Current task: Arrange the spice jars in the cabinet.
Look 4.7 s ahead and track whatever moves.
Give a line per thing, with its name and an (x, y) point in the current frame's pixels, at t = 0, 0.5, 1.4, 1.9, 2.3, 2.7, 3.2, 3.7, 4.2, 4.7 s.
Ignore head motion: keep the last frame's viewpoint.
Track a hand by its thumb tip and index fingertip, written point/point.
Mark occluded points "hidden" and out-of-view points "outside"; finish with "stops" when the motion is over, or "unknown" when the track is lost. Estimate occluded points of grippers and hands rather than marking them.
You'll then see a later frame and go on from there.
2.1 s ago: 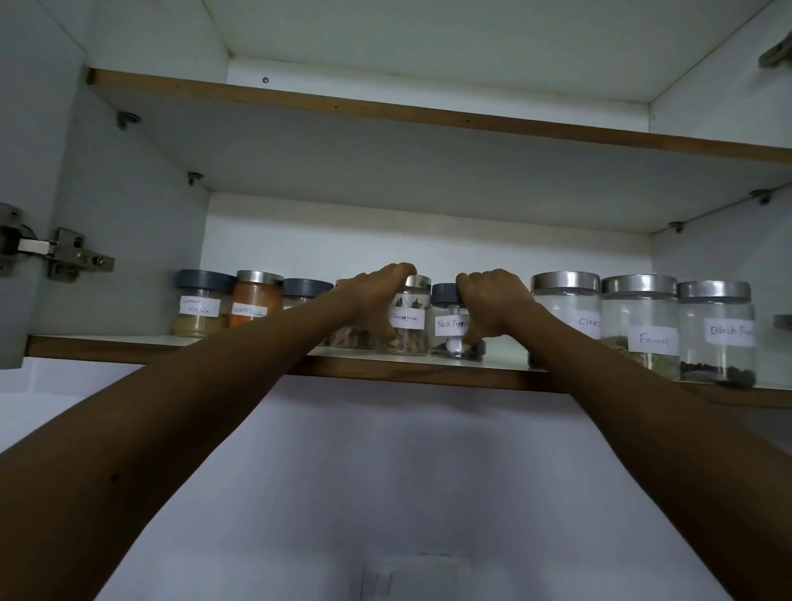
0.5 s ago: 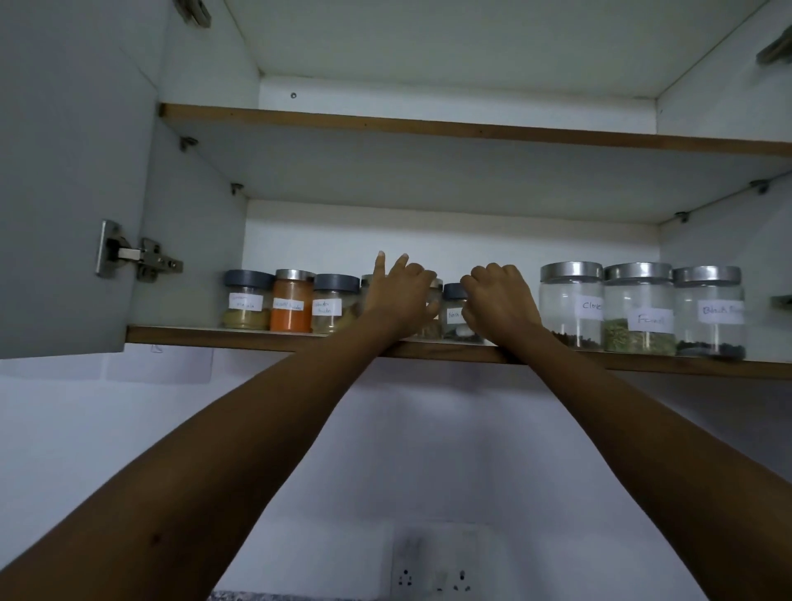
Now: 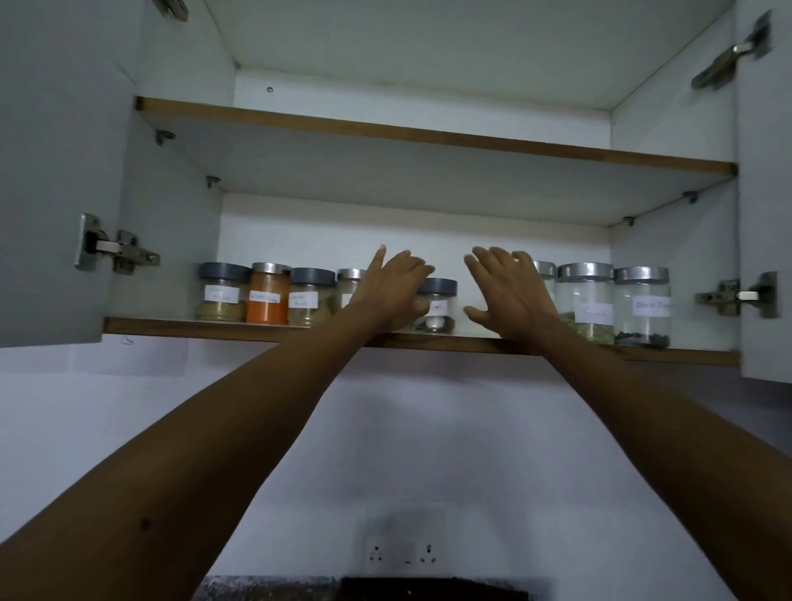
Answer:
cloves jar with silver lid: (542, 285) (543, 302) (503, 305) (497, 304) (497, 304) (512, 296) stops
fennel jar with silver lid: (585, 302) (592, 303) (551, 307) (532, 305) (530, 305) (558, 305) stops
black pepper jar with silver lid: (642, 306) (642, 306) (642, 306) (642, 306) (642, 306) (642, 306) (642, 306) (642, 306) (635, 307) (589, 310)
left hand: (429, 296)/(434, 259) (540, 327)/(538, 247) (478, 323)/(488, 274) (471, 326)/(483, 272) (471, 328)/(479, 271) (491, 320)/(486, 264) (522, 293)/(523, 275) (618, 324)/(620, 252) (617, 326)/(612, 266) (538, 290)/(570, 268)
right hand: (467, 308)/(473, 260) (584, 331)/(596, 246) (532, 331)/(546, 280) (512, 330)/(525, 283) (512, 327)/(523, 280) (515, 322)/(525, 259) (559, 303)/(566, 282) (662, 332)/(672, 248) (651, 340)/(647, 270) (599, 335)/(599, 283)

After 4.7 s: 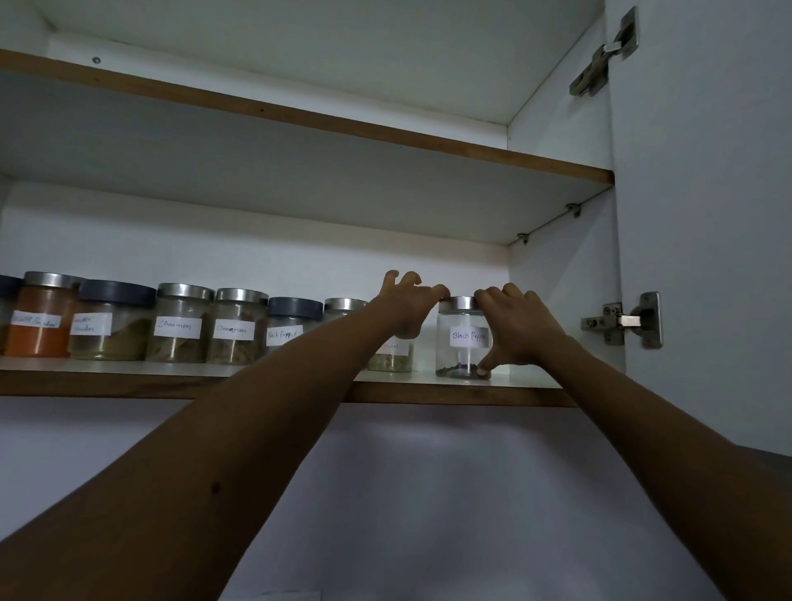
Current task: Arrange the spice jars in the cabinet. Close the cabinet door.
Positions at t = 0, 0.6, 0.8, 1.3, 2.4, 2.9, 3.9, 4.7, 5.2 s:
black pepper jar with silver lid: (463, 337) (441, 340) (438, 340) (439, 339) hidden (442, 338) stops
left hand: (405, 312)/(444, 287) (407, 321)/(425, 300) (406, 329)/(423, 300) (425, 333)/(425, 287) (497, 377)/(504, 293) unknown
right hand: (474, 368)/(476, 305) (453, 357)/(446, 304) (451, 357)/(443, 305) (454, 364)/(453, 298) (550, 411)/(573, 321) unknown

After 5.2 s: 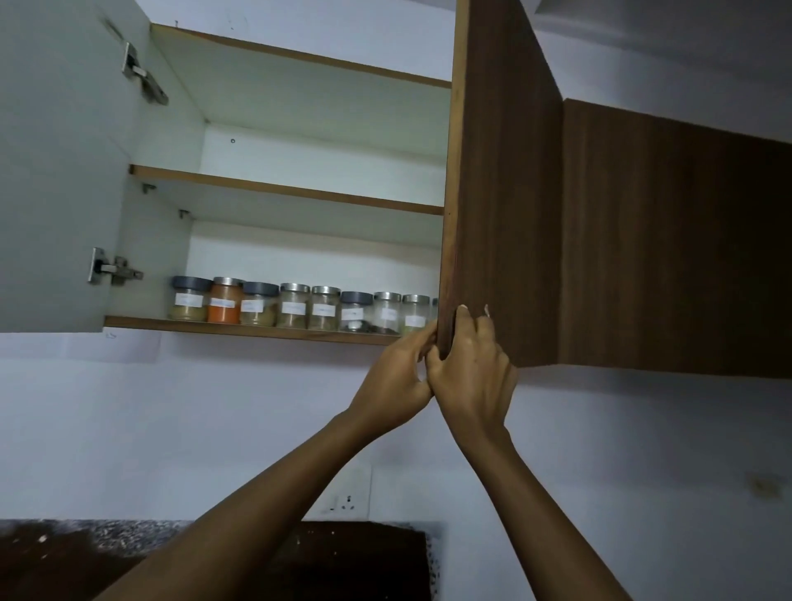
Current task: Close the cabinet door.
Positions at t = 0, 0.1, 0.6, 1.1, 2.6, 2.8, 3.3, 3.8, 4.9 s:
wooden cabinet door with white inner face: (507, 198) (501, 198) (486, 208) (474, 219) stops
wooden cabinet door with white inner face: (62, 161) (62, 161) (62, 161) (62, 161) (62, 161) (62, 161) outside (4, 98) (213, 172)
left hand: (444, 362)/(459, 315) (419, 358)/(432, 315) (366, 350)/(360, 314) (348, 363)/(346, 328) (173, 331)/(184, 287) outside outside outside (259, 342)/(254, 332)
right hand: (436, 339)/(466, 300) (414, 340)/(442, 303) (360, 342)/(388, 302) (342, 338)/(371, 302) (191, 331)/(226, 288) (19, 309)/(84, 259) outside outside (252, 342)/(279, 315)

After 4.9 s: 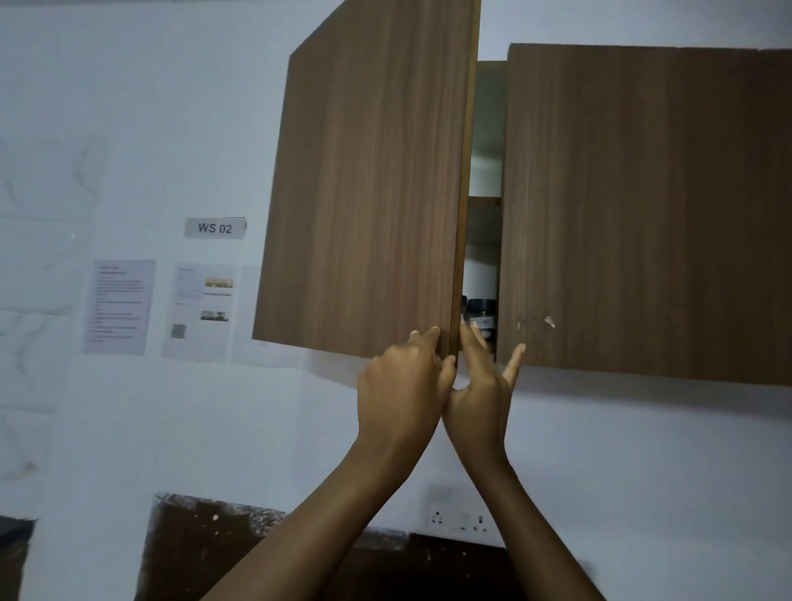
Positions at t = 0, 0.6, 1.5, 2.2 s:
wooden cabinet door with white inner face: (369, 186) (392, 201) (378, 216) (371, 224)
left hand: (448, 352)/(440, 341) (482, 362)/(478, 357) (472, 379)/(468, 359) (464, 401)/(465, 365)
right hand: (443, 351)/(458, 323) (473, 353)/(485, 329) (484, 357)/(501, 331) (479, 359)/(494, 338)

